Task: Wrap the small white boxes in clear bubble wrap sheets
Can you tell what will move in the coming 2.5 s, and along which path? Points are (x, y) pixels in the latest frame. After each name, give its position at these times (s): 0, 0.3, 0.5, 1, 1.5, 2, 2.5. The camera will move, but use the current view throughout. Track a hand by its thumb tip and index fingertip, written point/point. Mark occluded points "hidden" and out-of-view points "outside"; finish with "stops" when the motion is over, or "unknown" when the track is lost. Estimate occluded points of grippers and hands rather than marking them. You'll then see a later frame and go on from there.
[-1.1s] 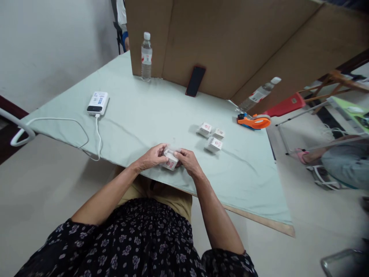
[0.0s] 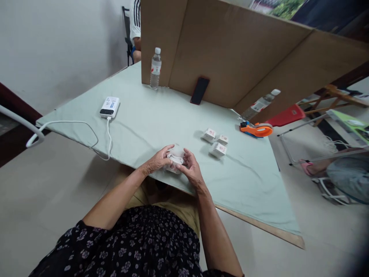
left hand: (173, 162)/(175, 146) (174, 160)/(174, 144) (176, 161)/(174, 146) (180, 155)/(180, 150) (181, 150)/(182, 150) stops
right hand: (177, 164)/(182, 148) (180, 161)/(184, 150) (182, 154)/(182, 149) (183, 147)/(184, 150) (182, 150)/(181, 152) (185, 161)/(180, 155) (181, 160)/(178, 155)

